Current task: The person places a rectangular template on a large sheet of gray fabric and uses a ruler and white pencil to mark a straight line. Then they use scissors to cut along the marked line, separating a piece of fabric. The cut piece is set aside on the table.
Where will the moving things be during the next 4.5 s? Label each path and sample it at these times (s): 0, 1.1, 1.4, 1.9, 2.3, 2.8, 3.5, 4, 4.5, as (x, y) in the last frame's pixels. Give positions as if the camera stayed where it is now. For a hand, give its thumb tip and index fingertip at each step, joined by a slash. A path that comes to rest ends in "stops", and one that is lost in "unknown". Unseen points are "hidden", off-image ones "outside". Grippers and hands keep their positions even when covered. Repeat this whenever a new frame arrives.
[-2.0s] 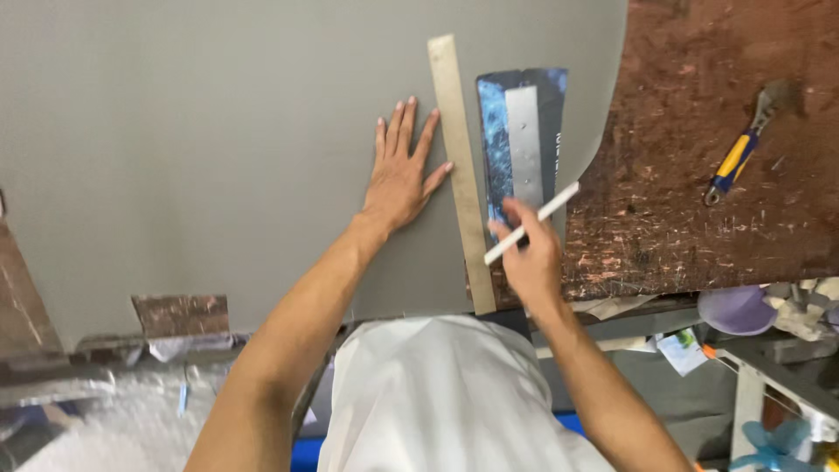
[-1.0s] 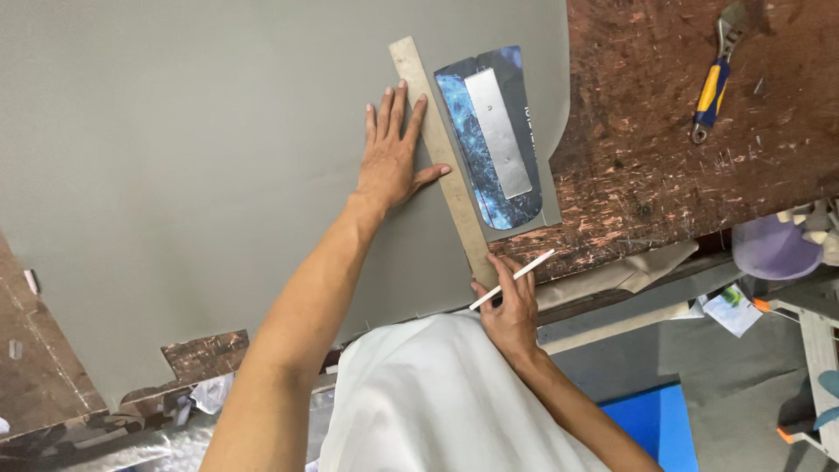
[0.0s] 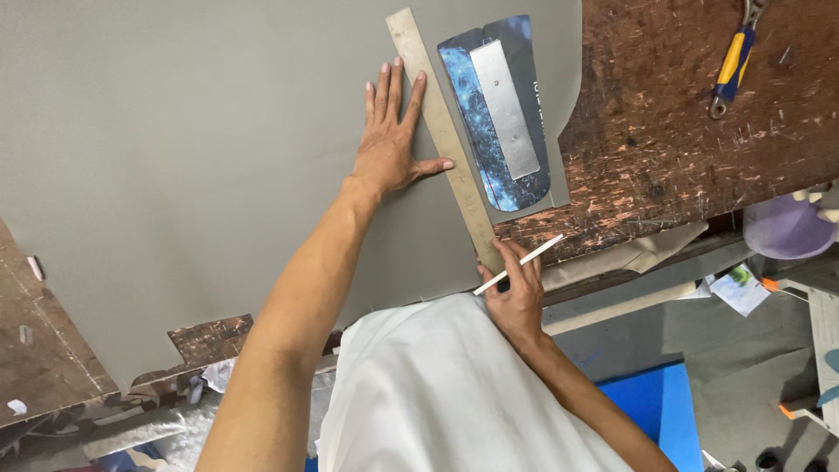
long beige ruler: (447, 142) (435, 154) (436, 158) (432, 160) (428, 158) (428, 158) (443, 164) (445, 165) (457, 203)
white pencil: (519, 265) (505, 276) (504, 280) (502, 281) (498, 279) (504, 275) (486, 203) (491, 190) (534, 300)
left hand: (453, 175)/(419, 72) (432, 148)/(431, 72) (431, 153)/(426, 72) (427, 155)/(420, 72) (425, 153)/(417, 69) (422, 150)/(412, 64) (438, 156)/(403, 62) (441, 153)/(406, 62) (451, 188)/(411, 110)
right hand: (480, 270)/(496, 240) (470, 280)/(484, 249) (468, 285)/(484, 254) (466, 286)/(484, 255) (462, 284)/(477, 253) (459, 279)/(490, 242) (477, 198)/(474, 180) (481, 191)/(477, 179) (486, 314)/(511, 285)

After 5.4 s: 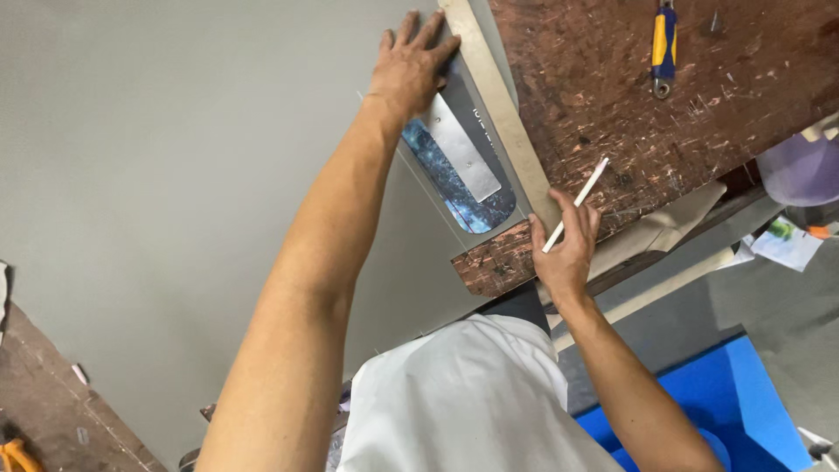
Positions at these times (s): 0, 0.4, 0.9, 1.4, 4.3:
long beige ruler: (502, 111) (502, 109) (503, 108) (501, 107) (492, 94)
white pencil: (575, 205) (571, 207) (569, 205) (568, 204) (554, 193)
left hand: (445, 85)/(464, 32) (441, 75)/(455, 16) (439, 71)/(456, 13) (440, 65)/(453, 9) (444, 6)/(449, 7)
right hand: (534, 219)/(553, 193) (533, 219)/(548, 194) (532, 217)/(547, 192) (532, 215)/(545, 192) (525, 209)/(537, 180)

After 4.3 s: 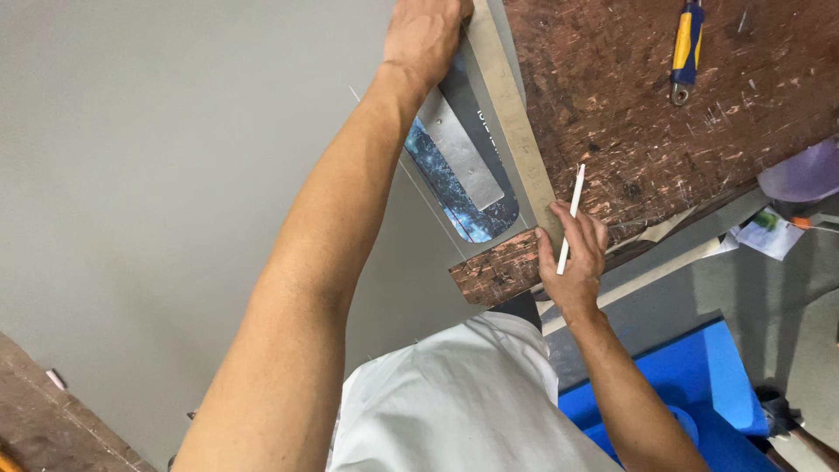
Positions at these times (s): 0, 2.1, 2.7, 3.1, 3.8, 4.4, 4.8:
long beige ruler: (511, 110) (525, 134) (508, 195) stops
white pencil: (572, 219) (606, 274) (663, 110) outside outside outside hidden
scissors with red and black handles: hidden hidden hidden outside outside (624, 234) (514, 314)
left hand: (464, 9)/(468, 9) (483, 41)/(481, 9) (364, 315)/(342, 303) (420, 307)/(394, 299) (465, 280)/(450, 273) (459, 275)/(444, 269) (454, 283)/(441, 276)
right hand: (540, 233)/(555, 206) (570, 283)/(582, 259) (612, 150)/(646, 96) outside outside (656, 301)/(623, 271) (530, 365)/(524, 346)

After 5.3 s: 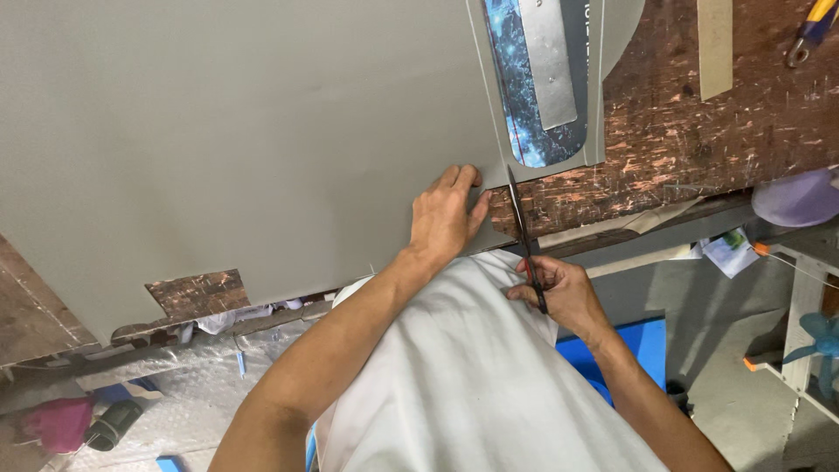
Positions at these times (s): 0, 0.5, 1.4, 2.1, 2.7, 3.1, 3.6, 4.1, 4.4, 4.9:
scissors with red and black handles: (526, 241) (522, 240) (515, 210) (509, 178) (503, 143) (497, 112) (488, 70) (481, 42) (486, 37) (602, 96)
left hand: (487, 194)/(476, 183) (487, 196)/(476, 185) (484, 197)/(474, 185) (487, 199)/(474, 187) (484, 207)/(474, 188) (486, 201)/(473, 185) (486, 201)/(473, 190) (489, 203)/(476, 188) (493, 198)/(477, 168) (496, 176)/(473, 172)
right hand: (512, 291)/(517, 272) (506, 290)/(518, 273) (498, 264)/(509, 250) (493, 230)/(500, 215) (485, 200)/(495, 190) (481, 172)/(490, 162) (469, 137)/(482, 128) (472, 103)/(482, 98) (479, 86)/(486, 81) (596, 157)/(597, 144)

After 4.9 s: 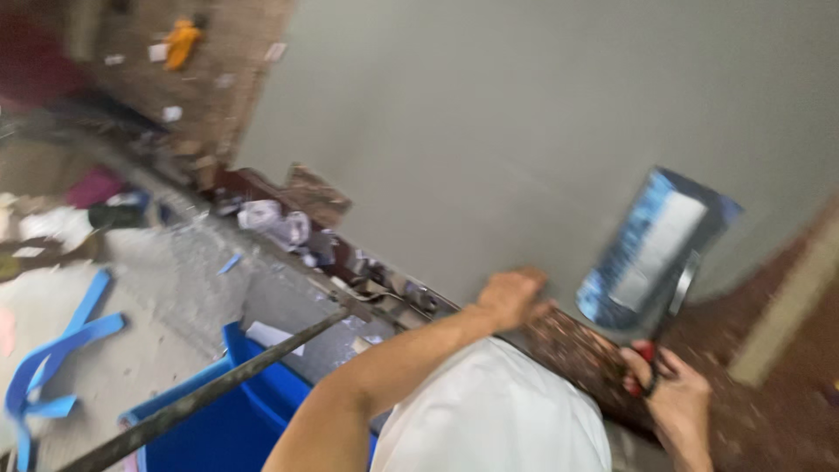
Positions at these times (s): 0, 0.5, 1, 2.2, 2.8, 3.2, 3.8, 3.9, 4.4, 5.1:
scissors with red and black handles: (663, 323) (583, 444) (575, 402) (586, 398) (596, 388) (600, 386) (609, 375) (616, 366) (631, 354) (656, 328)
left hand: (553, 306)/(540, 290) (634, 323)/(668, 282) (601, 335)/(667, 279) stops
right hand: (628, 357)/(634, 351) outside/(559, 458) (532, 417)/(547, 412) (542, 409)/(558, 410) (549, 400)/(565, 401) (552, 396)/(569, 397) (564, 382)/(578, 382) (570, 379)/(586, 377) (584, 367)/(596, 366) (610, 341)/(620, 340)

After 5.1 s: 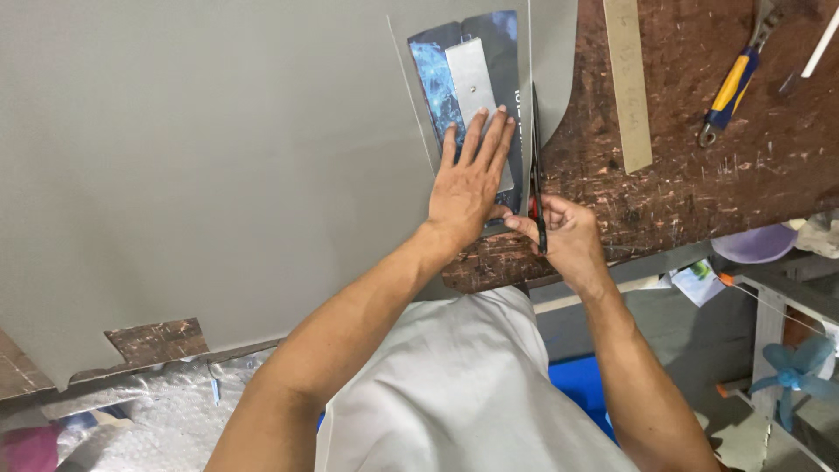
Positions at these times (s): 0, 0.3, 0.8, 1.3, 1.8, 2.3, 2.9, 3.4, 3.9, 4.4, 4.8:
scissors with red and black handles: (536, 173) (538, 166) (538, 137) (538, 116) (541, 95) (527, 74) (519, 58) (516, 77) (518, 78) (518, 80) (541, 72)
left hand: (503, 220)/(508, 120) (503, 218)/(506, 120) (503, 219)/(506, 118) (507, 217)/(509, 114) (508, 212)/(506, 112) (502, 177)/(501, 101) (474, 42)/(452, 23) (475, 47)/(448, 17) (476, 48)/(449, 14) (487, 43)/(453, 11) (493, 23)/(453, 12)
right hand: (510, 222)/(519, 208) (513, 213)/(522, 199) (510, 187)/(520, 178) (513, 166)/(523, 153) (524, 146)/(529, 140) (504, 115)/(514, 114) (488, 84)/(496, 85) (488, 108)/(491, 105) (496, 112)/(497, 110) (497, 108)/(499, 110) (541, 116)/(533, 123)

